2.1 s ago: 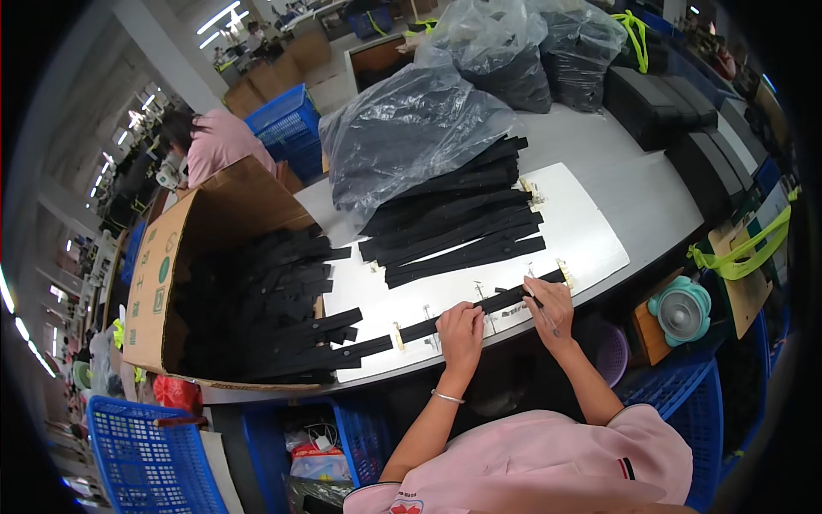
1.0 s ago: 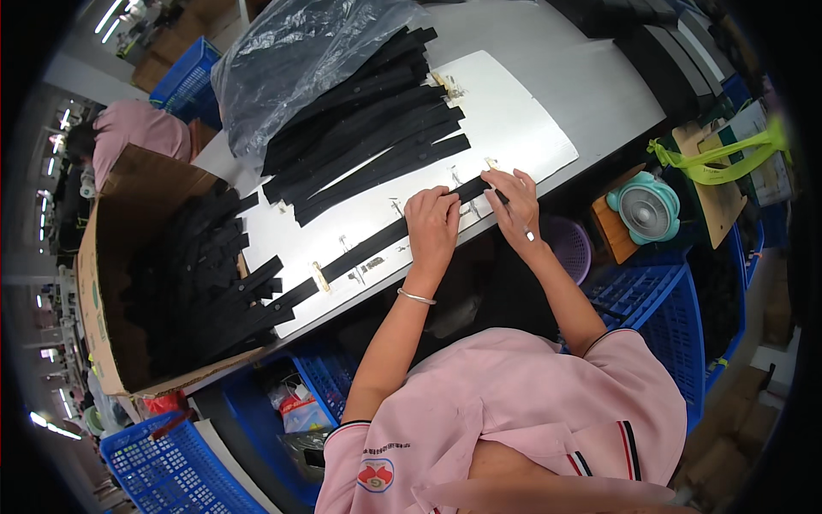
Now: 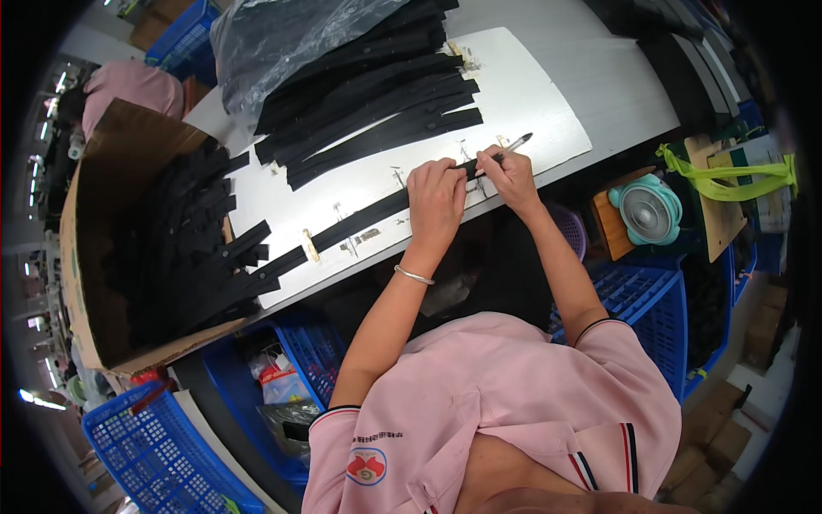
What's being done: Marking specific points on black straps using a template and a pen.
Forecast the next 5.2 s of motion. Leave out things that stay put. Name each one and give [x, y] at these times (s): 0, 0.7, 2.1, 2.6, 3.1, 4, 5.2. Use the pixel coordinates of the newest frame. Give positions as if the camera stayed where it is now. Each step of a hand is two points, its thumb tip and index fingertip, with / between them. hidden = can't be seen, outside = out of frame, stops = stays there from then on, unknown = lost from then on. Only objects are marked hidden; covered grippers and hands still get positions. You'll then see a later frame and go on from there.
marking pen with black grip: [505, 150] [530, 150] [458, 218] [528, 193] [528, 189] [383, 196] [450, 165]
black zipper strap: [401, 200] [395, 181] [386, 151] stops
black zipper strap: [231, 296] [231, 296] [329, 232] [392, 203] [393, 206] [404, 200] [404, 200]
left hand: [462, 180]/[462, 173] [457, 185]/[438, 160] [425, 199]/[418, 180] [393, 235]/[367, 209] [382, 250]/[341, 228] [386, 248]/[345, 227] unknown
right hand: [480, 155]/[479, 163] [506, 145]/[500, 155] [448, 198]/[436, 178] [514, 174]/[509, 154] [507, 162]/[498, 148] [358, 210]/[362, 205] [420, 172]/[425, 182]

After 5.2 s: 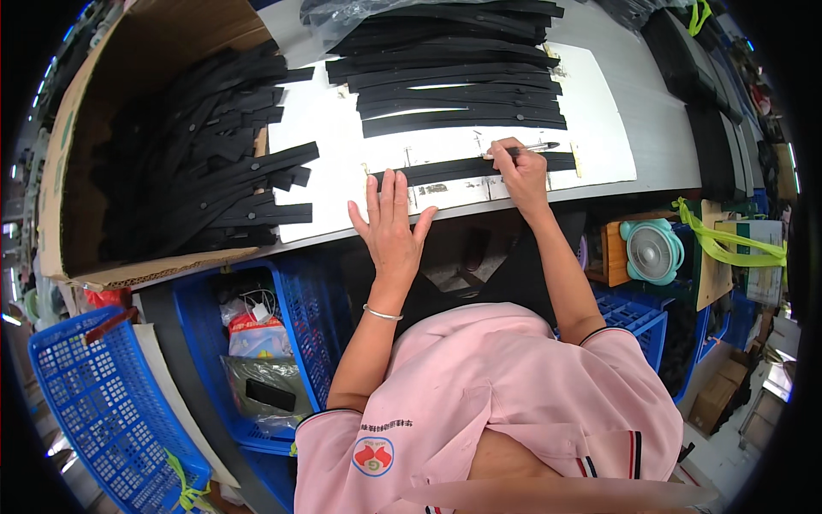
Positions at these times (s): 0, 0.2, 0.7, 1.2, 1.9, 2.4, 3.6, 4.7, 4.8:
marking pen with black grip: [524, 150] [514, 151] [510, 154] [510, 155] [577, 148] [561, 150] [589, 159] [525, 206] [525, 204]
black zipper strap: [470, 168] [470, 168] [470, 168] [470, 168] [470, 168] [470, 168] [459, 116] [463, 111] [463, 111]
right hand: [495, 147]/[493, 158] [490, 148]/[490, 157] [485, 149]/[488, 157] [484, 157]/[490, 167] [554, 141]/[547, 149] [542, 143]/[537, 150] [566, 148]/[557, 156] [524, 173]/[530, 153] [522, 177]/[528, 157]

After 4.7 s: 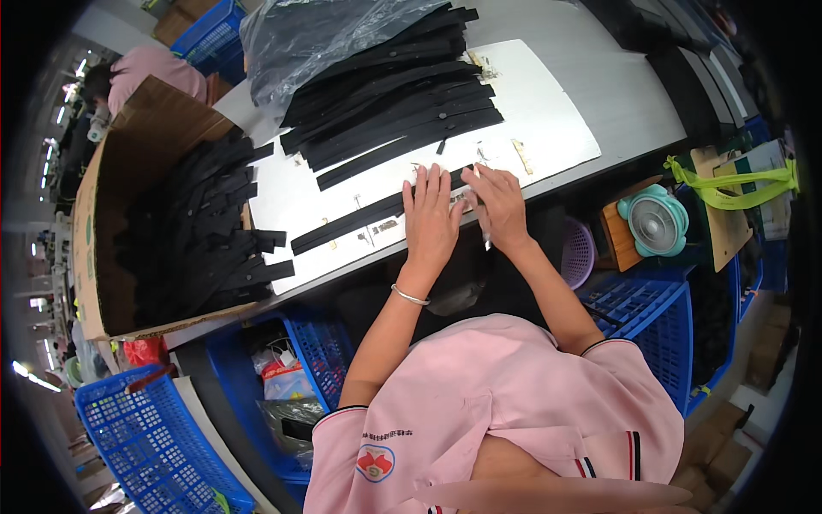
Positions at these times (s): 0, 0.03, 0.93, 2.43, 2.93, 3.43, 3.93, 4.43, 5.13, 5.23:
marking pen with black grip: [483, 218] [483, 216] [536, 190] [399, 199] [462, 160] [457, 167] [456, 170] [454, 175] [511, 149] [505, 153]
black zipper strap: [384, 208] [384, 209] [427, 196] stops
left hand: [457, 203]/[440, 174] [459, 206]/[441, 174] [394, 249]/[360, 222] [401, 245]/[366, 220] unknown
right hand: [475, 187]/[474, 167] [475, 192]/[472, 171] [528, 176]/[524, 157] [378, 211]/[384, 214] [434, 168]/[438, 180] [432, 172]/[440, 180] [432, 180]/[438, 188] [436, 185]/[439, 191] [489, 150]/[487, 159] [487, 151]/[486, 159]

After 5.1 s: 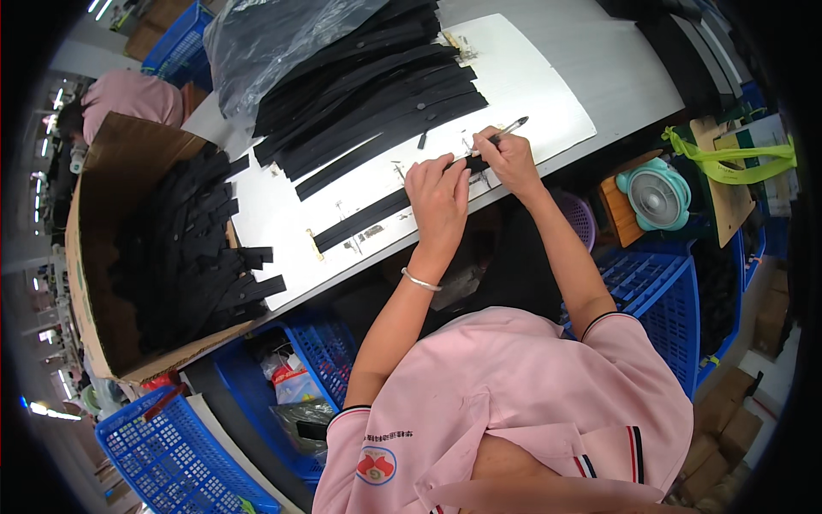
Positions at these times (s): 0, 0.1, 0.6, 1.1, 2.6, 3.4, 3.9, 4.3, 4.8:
marking pen with black grip: [500, 135] [493, 140] [494, 141] [531, 132] [535, 131] [537, 135] [540, 139] [532, 139] [524, 135]
black zipper strap: [407, 197] [407, 197] [407, 197] [391, 158] [400, 149] stops
open cardboard box: [150, 242] [150, 242] [150, 242] [150, 242] [150, 242] [156, 269] [155, 253] [147, 248] [145, 262]
left hand: [465, 176]/[460, 165] [469, 174]/[465, 165] [467, 175]/[464, 165] [456, 150]/[445, 128] [196, 278]/[207, 329] [201, 272]/[201, 309] [158, 187]/[147, 195] [175, 207]/[170, 219] [210, 249]/[206, 256]
right hand: [477, 138]/[475, 146] [474, 139]/[474, 147] [472, 148]/[476, 156] [504, 132]/[498, 143] [502, 122]/[492, 114] [508, 127]/[497, 119] [506, 128]/[494, 123] [501, 128]/[489, 125] [490, 124]/[480, 122]

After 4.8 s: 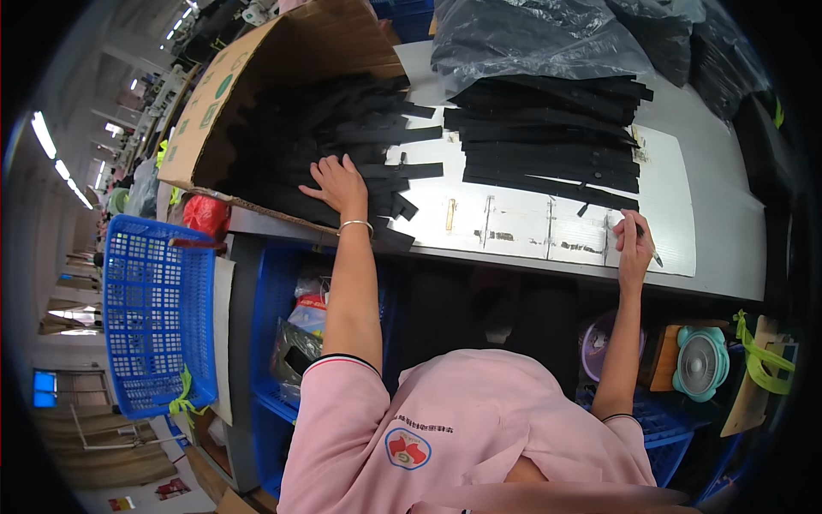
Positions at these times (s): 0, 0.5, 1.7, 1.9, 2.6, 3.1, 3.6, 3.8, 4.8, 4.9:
marking pen with black grip: [646, 242] [646, 234] [627, 232] [592, 229] [499, 209] [500, 230] [526, 285] [533, 293] [527, 303] [526, 303]
black zipper strap: [552, 188] [552, 188] [552, 188] [566, 195] [578, 180] stops
open cardboard box: [283, 125] [287, 116] [300, 115] stops
left hand: [345, 157]/[335, 160] [351, 121]/[335, 116] [348, 151]/[339, 155] [353, 150]/[340, 149] [298, 451]/[321, 441] [484, 371]/[502, 361] [524, 260]/[530, 242] [540, 274]/[544, 252] [528, 315]/[529, 292] [525, 314]/[525, 294]
right hand: [628, 217]/[621, 211] [628, 213]/[622, 208] [618, 216]/[614, 207] [587, 210]/[586, 193] [489, 201]/[483, 189] [490, 209]/[481, 202] [541, 269]/[531, 237] [543, 286]/[538, 251] [546, 303]/[539, 291] [543, 305]/[538, 294]

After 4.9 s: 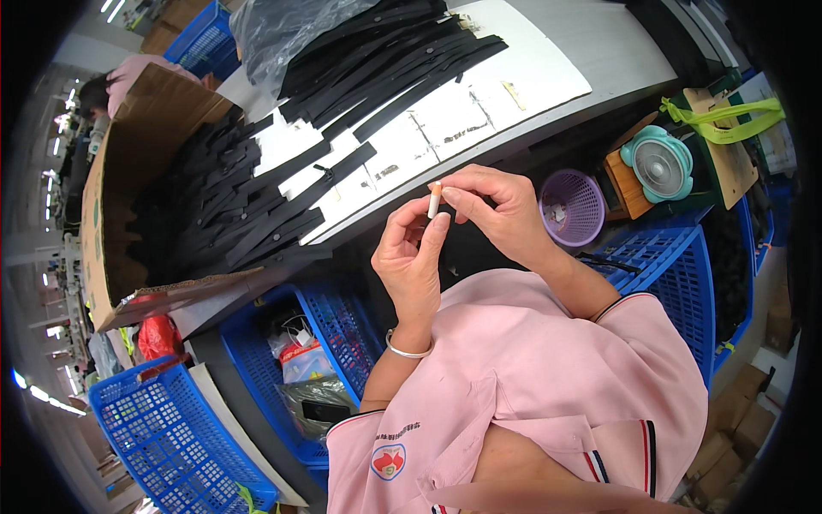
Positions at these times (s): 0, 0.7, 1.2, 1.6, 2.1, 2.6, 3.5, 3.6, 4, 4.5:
marking pen with black grip: [434, 206] [429, 213] [402, 233] [375, 279] [484, 452] [468, 452] [471, 454] [468, 454] [453, 465] [381, 338]
left hand: [442, 217]/[430, 200] [426, 219]/[424, 210] [386, 213]/[384, 189] [380, 295]/[362, 271] [403, 504]/[426, 491] [365, 498]/[392, 481] [393, 486]/[400, 482] [387, 489]/[394, 482] [359, 509]/[378, 480] [339, 362]/[339, 335]
right hand: [448, 195]/[438, 189] [442, 208]/[443, 209] [431, 227]/[433, 198] [436, 281]/[440, 265] [502, 414]/[505, 398] [496, 418]/[502, 405] [502, 406]/[507, 408] [499, 405]/[500, 411] [490, 415]/[487, 419] [455, 333]/[448, 311]

